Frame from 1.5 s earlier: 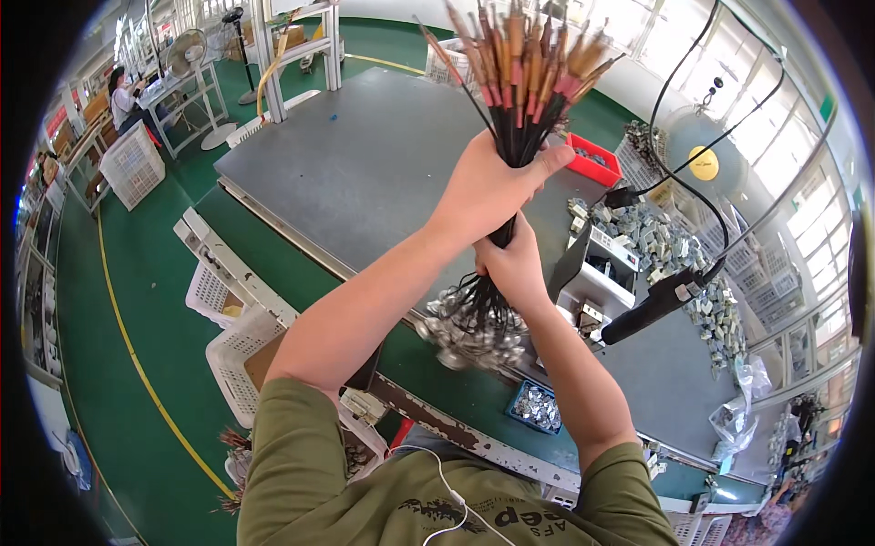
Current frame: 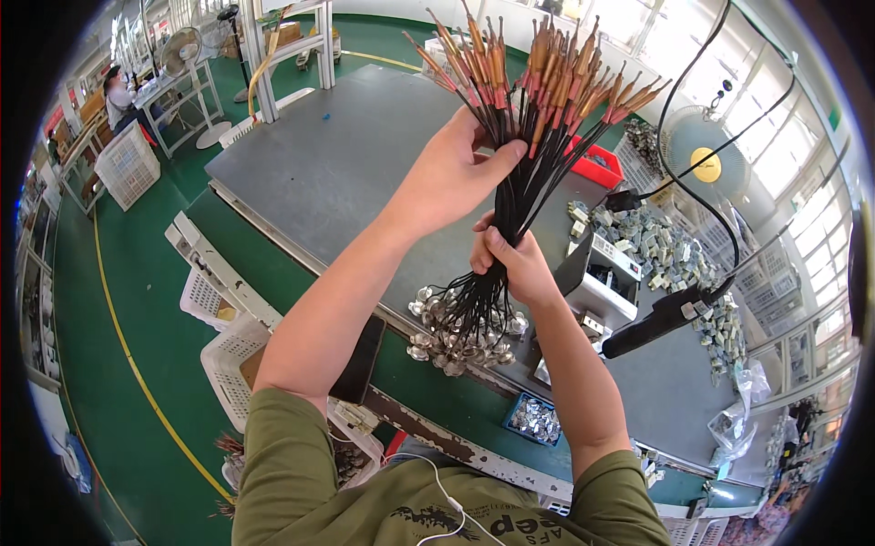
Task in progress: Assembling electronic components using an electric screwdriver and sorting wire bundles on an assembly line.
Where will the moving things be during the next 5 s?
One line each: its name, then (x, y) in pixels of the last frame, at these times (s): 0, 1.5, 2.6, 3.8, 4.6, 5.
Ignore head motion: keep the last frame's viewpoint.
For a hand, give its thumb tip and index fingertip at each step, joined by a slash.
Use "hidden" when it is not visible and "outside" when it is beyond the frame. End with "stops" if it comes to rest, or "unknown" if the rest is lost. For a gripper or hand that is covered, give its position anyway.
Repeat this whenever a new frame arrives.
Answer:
bundle of black wires with copper tips and metal caps: (513, 212) (511, 216) (507, 218) (556, 235) (566, 219) (552, 215)
left hand: (520, 147)/(507, 123) (542, 157)/(530, 139) (483, 97)/(497, 109) (492, 299)/(481, 280) (425, 313)/(423, 306) (325, 320)/(327, 312)
right hand: (486, 226)/(475, 229) (494, 228)/(473, 231) (486, 237)/(471, 240) (528, 196)/(529, 190) (553, 168)/(555, 192) (561, 146)/(555, 169)

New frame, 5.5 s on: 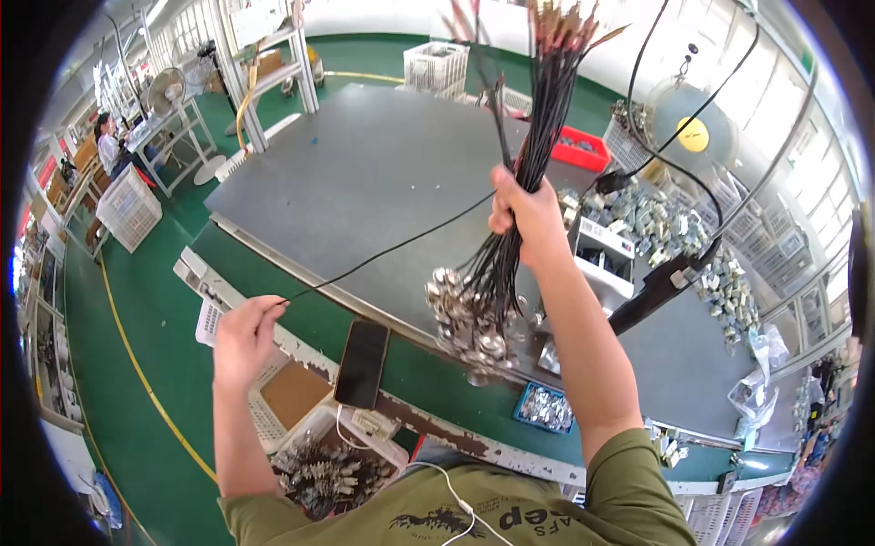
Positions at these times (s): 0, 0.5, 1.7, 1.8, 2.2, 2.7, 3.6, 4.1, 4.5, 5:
bundle of black wires with copper tips and metal caps: (526, 184) (533, 177) (538, 202) (539, 199) (542, 211) (554, 208) (565, 222) (516, 239) (496, 246) (451, 277)
left hand: (270, 306)/(273, 300) (233, 280)/(232, 274) (427, 307)/(430, 286) (434, 311)/(436, 285) (438, 314)/(439, 294) (412, 314)/(412, 282) (403, 274)/(413, 257) (428, 183)/(446, 149) (469, 214)/(442, 163) (464, 216)/(459, 188)
right hand: (493, 171)/(502, 176) (493, 190)/(501, 182) (513, 185)/(510, 188) (516, 172)/(517, 188) (527, 172)/(527, 187) (578, 167)/(556, 174) (545, 210)/(531, 197) (503, 306)/(473, 249) (470, 294)/(480, 307) (443, 300)/(482, 319)

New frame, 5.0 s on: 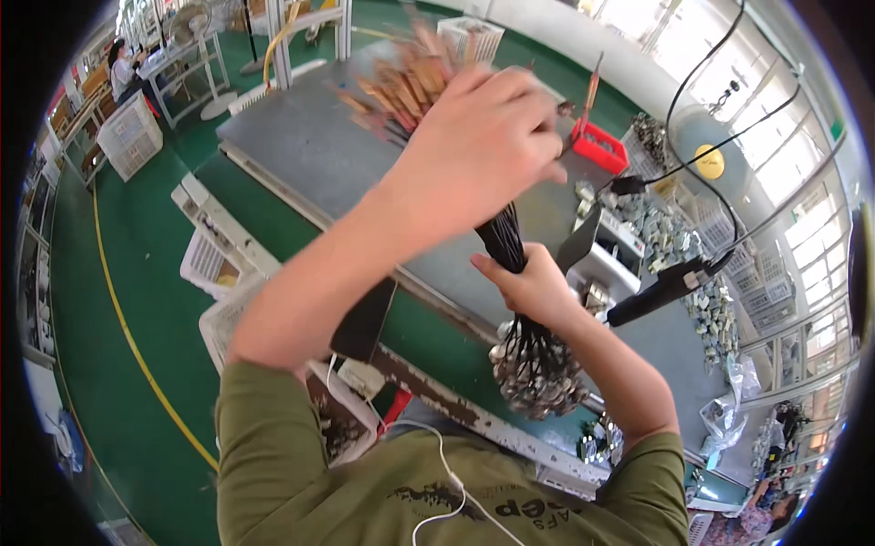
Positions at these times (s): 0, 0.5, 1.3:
bundle of black wires with copper tips and metal caps: (499, 232) (502, 225) (455, 242)
left hand: (530, 175)/(532, 148) (509, 168)/(519, 135) (487, 113)/(551, 120)
right hand: (480, 255)/(513, 281) (484, 290)/(500, 294) (451, 322)/(480, 324)

